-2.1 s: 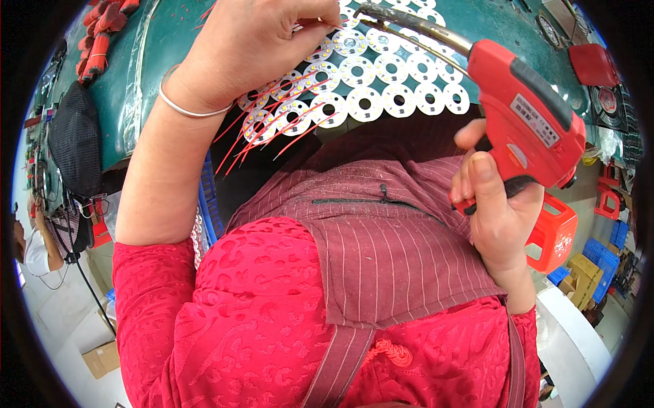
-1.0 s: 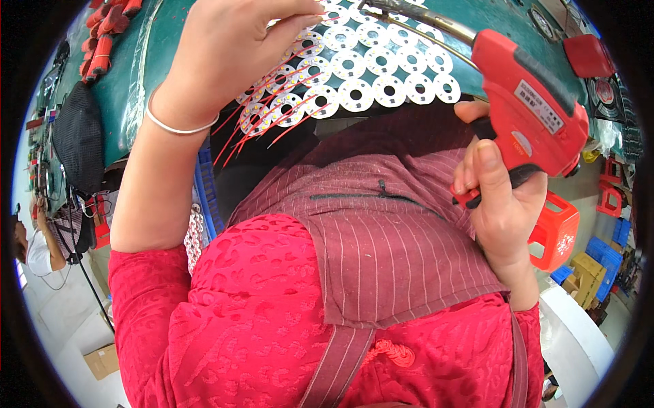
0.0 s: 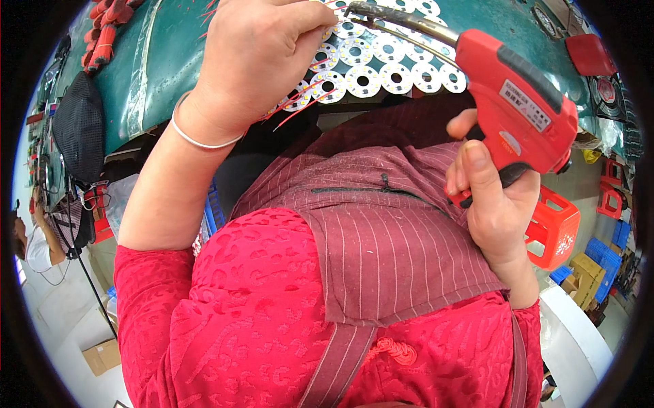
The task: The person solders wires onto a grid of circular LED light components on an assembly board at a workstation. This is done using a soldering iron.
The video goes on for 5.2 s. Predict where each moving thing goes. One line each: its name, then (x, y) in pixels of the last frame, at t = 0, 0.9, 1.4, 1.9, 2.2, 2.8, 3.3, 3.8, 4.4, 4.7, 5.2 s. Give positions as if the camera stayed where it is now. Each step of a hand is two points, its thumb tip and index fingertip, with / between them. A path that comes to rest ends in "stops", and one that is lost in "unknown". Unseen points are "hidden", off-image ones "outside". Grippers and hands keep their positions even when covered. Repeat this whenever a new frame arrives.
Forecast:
red soldering gun: (508, 97) (514, 99) (610, 103) hidden hidden (533, 5) stops
left hand: (328, 25)/(330, 25) (325, 22)/(328, 24) (315, 21)/(315, 16) outside outside outside outside outside outside outside outside
right hand: (473, 144)/(473, 114) (477, 145)/(472, 113) (584, 133)/(580, 101) unknown

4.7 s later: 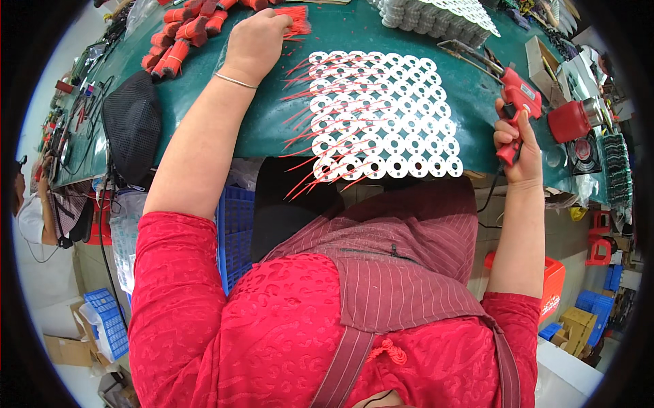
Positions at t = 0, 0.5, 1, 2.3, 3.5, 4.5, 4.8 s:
red soldering gun: (518, 94) (517, 93) (525, 96) (471, 199) (468, 212) (456, 223) (477, 216)
small bunch of red wires: hidden (290, 17) (359, 44) (416, 242) (415, 237) (410, 244) (417, 242)
left hand: (283, 26)/(287, 22) (287, 21)/(293, 16) (345, 52)/(353, 47) (409, 250)/(411, 242) (407, 243)/(410, 237) (403, 247)/(406, 242) (404, 248)/(409, 242)

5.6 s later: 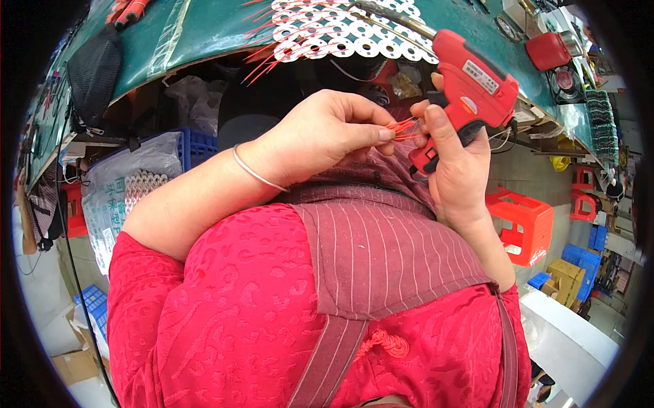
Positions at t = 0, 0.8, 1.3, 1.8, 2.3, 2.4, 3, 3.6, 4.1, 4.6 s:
red soldering gun: (470, 82) (470, 82) (471, 83) (450, 84) (445, 87) (444, 88) (459, 89) (463, 92) (467, 96) (462, 98)
small bunch of red wires: (401, 130) (401, 131) (395, 108) (394, 120) (393, 123) (392, 123) (397, 123) (401, 123) stops
left hand: (391, 134)/(395, 133) (393, 136)/(395, 134) (385, 113)/(390, 113) (388, 125)/(390, 125) (386, 129)/(391, 127) (391, 130)/(394, 130) (398, 131)/(399, 130) (403, 128)/(402, 126) (400, 127)/(401, 126) (391, 135)/(398, 125)
right hand: (430, 111)/(434, 82) (428, 112)/(433, 89) (428, 115)/(432, 94) (403, 128)/(409, 107) (402, 130)/(409, 109) (401, 129)/(408, 110) (407, 126)/(416, 104) (411, 127)/(422, 106) (411, 128)/(424, 110) (412, 130)/(423, 111)

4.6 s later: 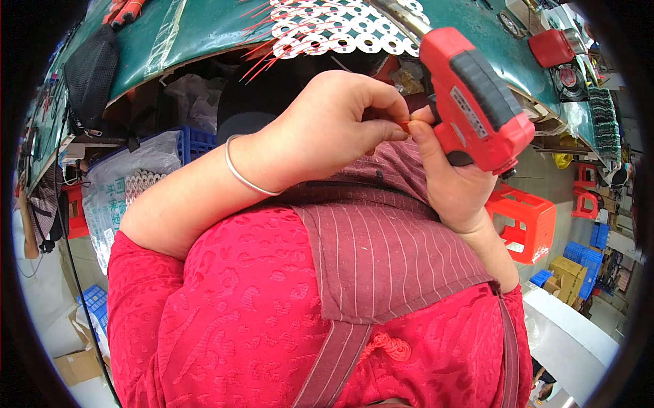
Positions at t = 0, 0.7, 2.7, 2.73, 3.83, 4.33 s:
red soldering gun: (468, 96) (471, 97) (486, 76) (486, 77) (490, 80) (489, 84)
small bunch of red wires: (406, 125) (409, 121) (358, 17) stops
left hand: (394, 134)/(401, 124) (393, 125)/(402, 112) (347, 14)/(355, 13) (347, 14)/(356, 12) (349, 17)/(351, 14) (343, 11)/(348, 10)
right hand: (416, 129)/(428, 109) (416, 128)/(428, 108) (460, 103)/(462, 76) (461, 103)/(462, 77) (458, 105)/(465, 77) (459, 109)/(465, 79)

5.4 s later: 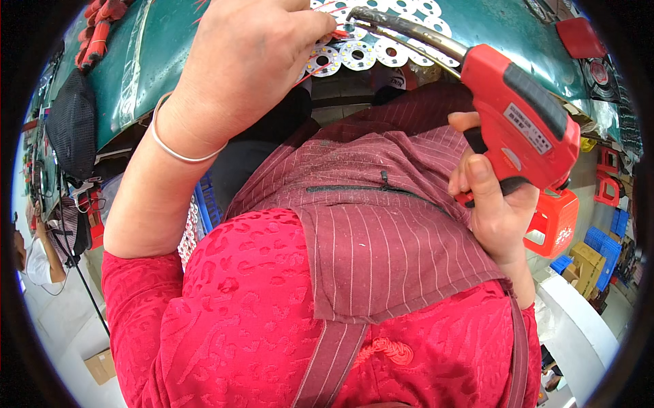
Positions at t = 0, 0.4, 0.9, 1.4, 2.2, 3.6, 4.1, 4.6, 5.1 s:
red soldering gun: (511, 114) (509, 114) (518, 117) (511, 117) (513, 118) (530, 140) (520, 135) (515, 132) (522, 131)
small bunch of red wires: (338, 34) (337, 34) (336, 33) (338, 32) (338, 34) (351, 39) stops
right hand: (474, 153)/(471, 121) (468, 157)/(469, 121) (474, 157)/(482, 111) (471, 155)/(476, 108) (471, 157)/(469, 130) (491, 174)/(501, 123) (475, 176)/(480, 140) (473, 171)/(480, 131) (475, 170)/(489, 125)

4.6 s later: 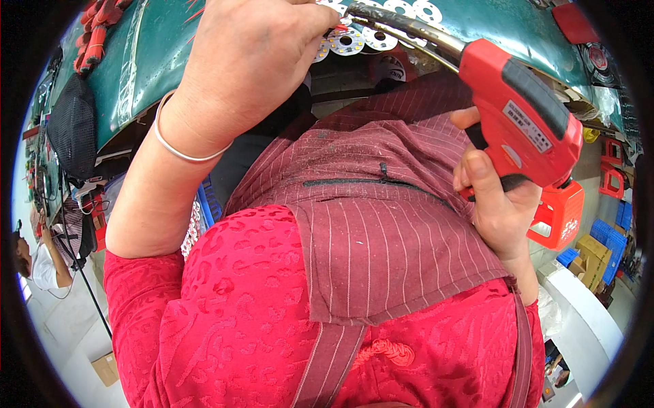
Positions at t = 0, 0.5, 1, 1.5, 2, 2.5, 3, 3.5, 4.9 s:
red soldering gun: (513, 111) (520, 109) (524, 112) (527, 123) (520, 124) (517, 123) (523, 128) (530, 131) (524, 139)
small bunch of red wires: (338, 28) (339, 26) (334, 18) (342, 42) (337, 46) (337, 45) (337, 45) (336, 33) (347, 52)
left hand: (331, 27)/(330, 24) (329, 27)/(332, 23) (320, 10)/(332, 5) (317, 38)/(329, 37) (325, 42)/(328, 39) (327, 45)/(327, 40) (327, 46)/(327, 40) (325, 23)/(339, 22) (336, 42)/(343, 42)
right hand: (472, 153)/(477, 111) (473, 151)/(485, 105) (489, 152)/(488, 102) (484, 166)/(496, 113) (481, 171)/(478, 132) (480, 167)/(478, 133) (485, 170)/(487, 118) (497, 172)/(494, 119) (485, 179)/(495, 129)

